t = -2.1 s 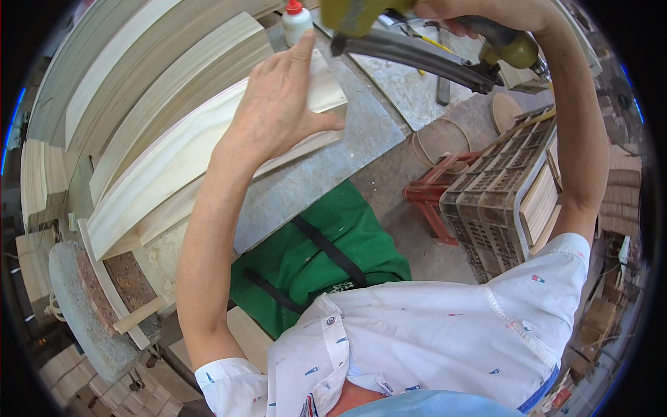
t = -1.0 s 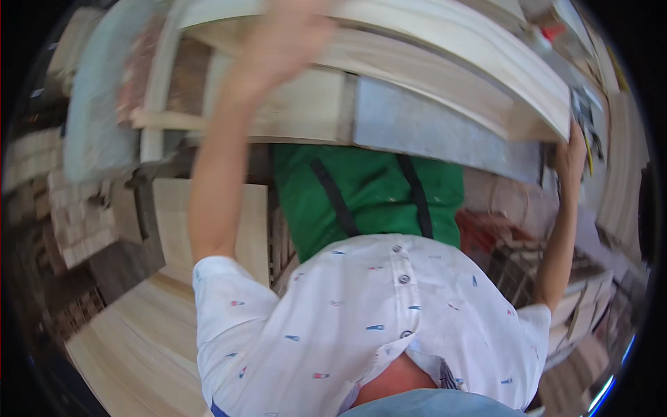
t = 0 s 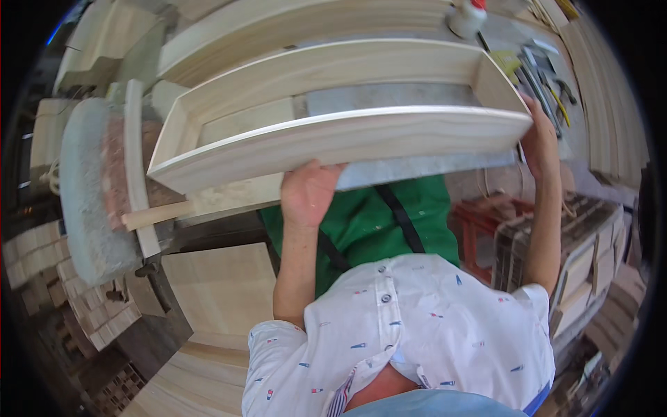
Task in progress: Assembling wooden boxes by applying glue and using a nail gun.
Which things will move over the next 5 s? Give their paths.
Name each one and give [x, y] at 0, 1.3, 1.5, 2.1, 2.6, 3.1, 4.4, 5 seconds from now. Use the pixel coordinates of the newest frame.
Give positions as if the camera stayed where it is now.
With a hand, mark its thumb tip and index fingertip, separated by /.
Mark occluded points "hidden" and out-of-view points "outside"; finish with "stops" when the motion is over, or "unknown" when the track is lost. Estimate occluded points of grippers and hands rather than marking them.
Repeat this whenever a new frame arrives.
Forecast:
long wooden box frame: [339, 113] [314, 123] [319, 115] [288, 84] [314, 80] [359, 67] [363, 118] [306, 130]
white glue bottle with red nozzle: [468, 19] [468, 19] [468, 19] [468, 19] hidden hidden [467, 21] [498, 2]
left hand: [312, 167]/[313, 138] [326, 172]/[323, 154] [322, 165]/[318, 146] [310, 46]/[322, 33] [301, 29]/[308, 32] [269, 48]/[284, 39] [331, 182]/[342, 179] [343, 225]/[348, 214]
right hand: [535, 98]/[513, 90] [525, 103]/[515, 88] [535, 94]/[517, 79] [545, 67]/[527, 47] [539, 60]/[527, 43] [534, 59]/[518, 39] [471, 20]/[477, 15] outside

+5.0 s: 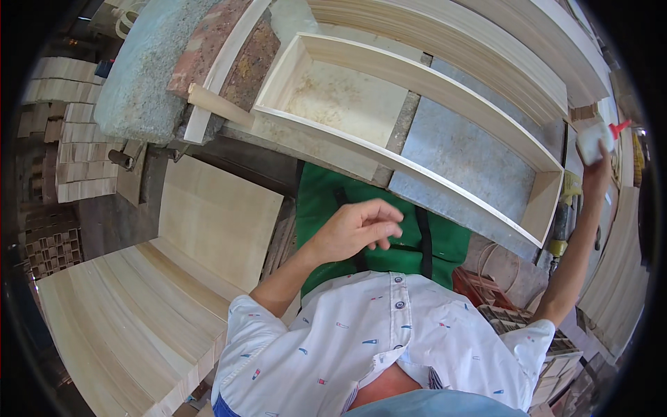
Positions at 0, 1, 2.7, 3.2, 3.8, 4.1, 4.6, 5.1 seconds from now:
long wooden box frame: [412, 130] [391, 115] [392, 117] [398, 115] [405, 115] [410, 121] [418, 123] [438, 134]
white glue bottle with red nozzle: [596, 141] [332, 49] [307, 14] outside [384, 0] [443, 21] [537, 91] [597, 175]
left hand: [392, 226]/[399, 220] [363, 145]/[350, 113] [362, 153]/[360, 136] [362, 152]/[359, 134] [359, 149]/[357, 133] [355, 147]/[354, 131] [350, 145]/[350, 129] [344, 143]/[346, 128]
right hand: [605, 142]/[598, 131] [396, 49]/[390, 24] [303, 17]/[309, 1] outside outside [443, 20]/[453, 8] [531, 84]/[539, 70] [581, 157]/[586, 145]

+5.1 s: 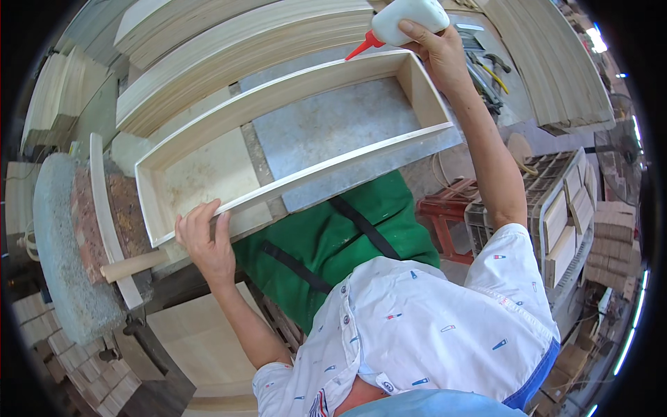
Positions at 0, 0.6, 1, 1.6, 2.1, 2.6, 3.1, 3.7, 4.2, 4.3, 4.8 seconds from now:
long wooden box frame: [287, 136] [287, 135] [286, 133] [286, 129] [284, 131] [299, 120] [307, 114] [271, 129] [269, 130] [271, 130] [277, 125]
white glue bottle with red nozzle: [406, 21] [468, 34] [477, 46] [508, 91] [494, 108] [146, 187] [152, 196] [255, 141] [396, 115] [419, 118] [494, 125]
left hand: [226, 214]/[216, 204] [222, 215]/[214, 204] [222, 215]/[213, 204] [220, 211]/[212, 202] [204, 226]/[185, 222] [185, 239]/[153, 245] [188, 239]/[156, 242] [184, 240]/[155, 241] [180, 242]/[154, 243] [178, 242]/[154, 243] [175, 245]/[153, 244]
right hand: [405, 25]/[402, 12] [467, 34]/[469, 23] [479, 41]/[478, 35] [510, 93]/[508, 80] [502, 109]/[493, 89] [141, 205]/[137, 174] [142, 218]/[135, 173] [259, 159]/[253, 117] [399, 131]/[402, 94] [420, 133]/[424, 97] [493, 133]/[500, 106]

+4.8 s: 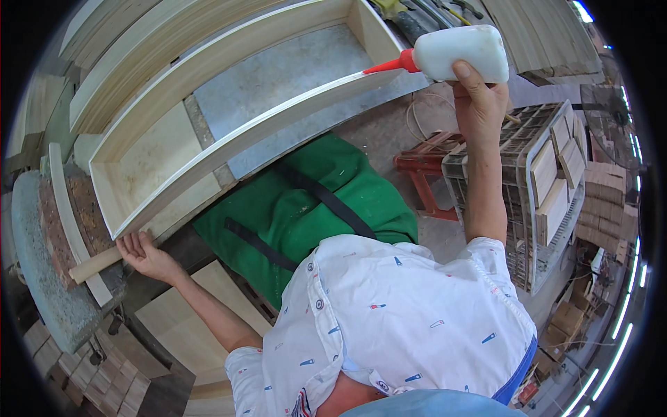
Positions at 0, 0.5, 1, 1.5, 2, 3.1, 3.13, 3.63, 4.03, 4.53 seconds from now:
long wooden box frame: [229, 94] [233, 96] [241, 106] [248, 121] stops
white glue bottle with red nozzle: [456, 54] [504, 59] outside outside stops
thin pinkish plywood panel: hidden hidden hidden hidden outside [163, 5] [186, 17] [250, 86] [260, 80] [262, 80]
left hand: [138, 234]/[119, 237] [137, 237]/[120, 239] [141, 241]/[124, 242] [164, 282]/[150, 280] [44, 170]/[45, 166] [32, 203]/[31, 199] [40, 216]/[38, 212] [103, 233]/[99, 228] [106, 228]/[101, 224] [107, 227]/[101, 223]
right hand: [458, 65]/[465, 38] [511, 64]/[513, 47] outside outside outside outside outside [403, 47]/[400, 46] [407, 52]/[405, 50] [407, 48]/[405, 48]

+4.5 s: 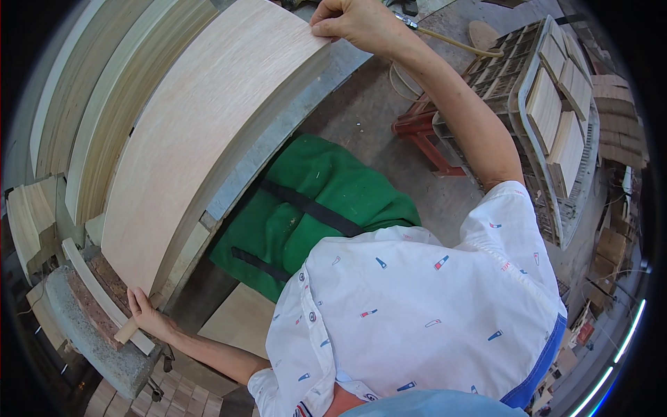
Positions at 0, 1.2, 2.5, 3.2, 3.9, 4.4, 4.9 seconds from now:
yellow-green pneumatic nail gun: [398, 8] [398, 8] outside [416, 39] [410, 42] [415, 41] [432, 13]
thin pinkish plywood panel: [203, 123] [196, 103] [179, 145] [181, 142] [181, 143] [180, 150] [147, 220]
left hand: [134, 289]/[129, 286] [308, 59]/[309, 42] [316, 53]/[316, 42] [318, 50]/[315, 41] [316, 52]/[315, 40] [322, 54]/[322, 41] [153, 284]/[130, 291]
right hand: [322, 27]/[324, 26] [317, 33]/[312, 35] outside [395, 20]/[404, 25] [387, 27]/[403, 36] [408, 21]/[409, 15] [428, 5]/[423, 4]

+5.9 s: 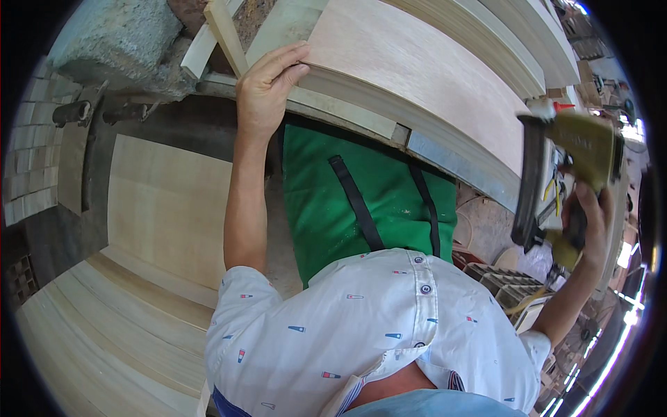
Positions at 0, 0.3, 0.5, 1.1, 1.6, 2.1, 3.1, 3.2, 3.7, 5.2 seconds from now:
yellow-green pneumatic nail gun: [568, 177] [495, 103] [449, 79] [404, 66] [401, 70] [404, 74] [503, 145] [509, 149] [541, 189] [551, 240]
thin pinkish plywood panel: [427, 73] [400, 53] [349, 38] [412, 84] [410, 87] [409, 88] [403, 62] [406, 63] [436, 85] [501, 130]
left hand: [305, 65]/[306, 48] [303, 64]/[306, 49] [304, 64]/[307, 49] [303, 62]/[308, 48] [304, 62]/[307, 48] [304, 61]/[306, 48] [292, 59]/[297, 46] [290, 59]/[296, 46] [275, 57]/[279, 44] [486, 239]/[505, 205]
right hand: [581, 184]/[575, 178] [512, 108]/[507, 98] [459, 79]/[455, 69] [397, 61]/[404, 52] [395, 54]/[398, 49] [397, 58]/[403, 52] [512, 144]/[510, 137] [517, 149]/[515, 141] [547, 191]/[541, 181] [573, 246]/[563, 242]

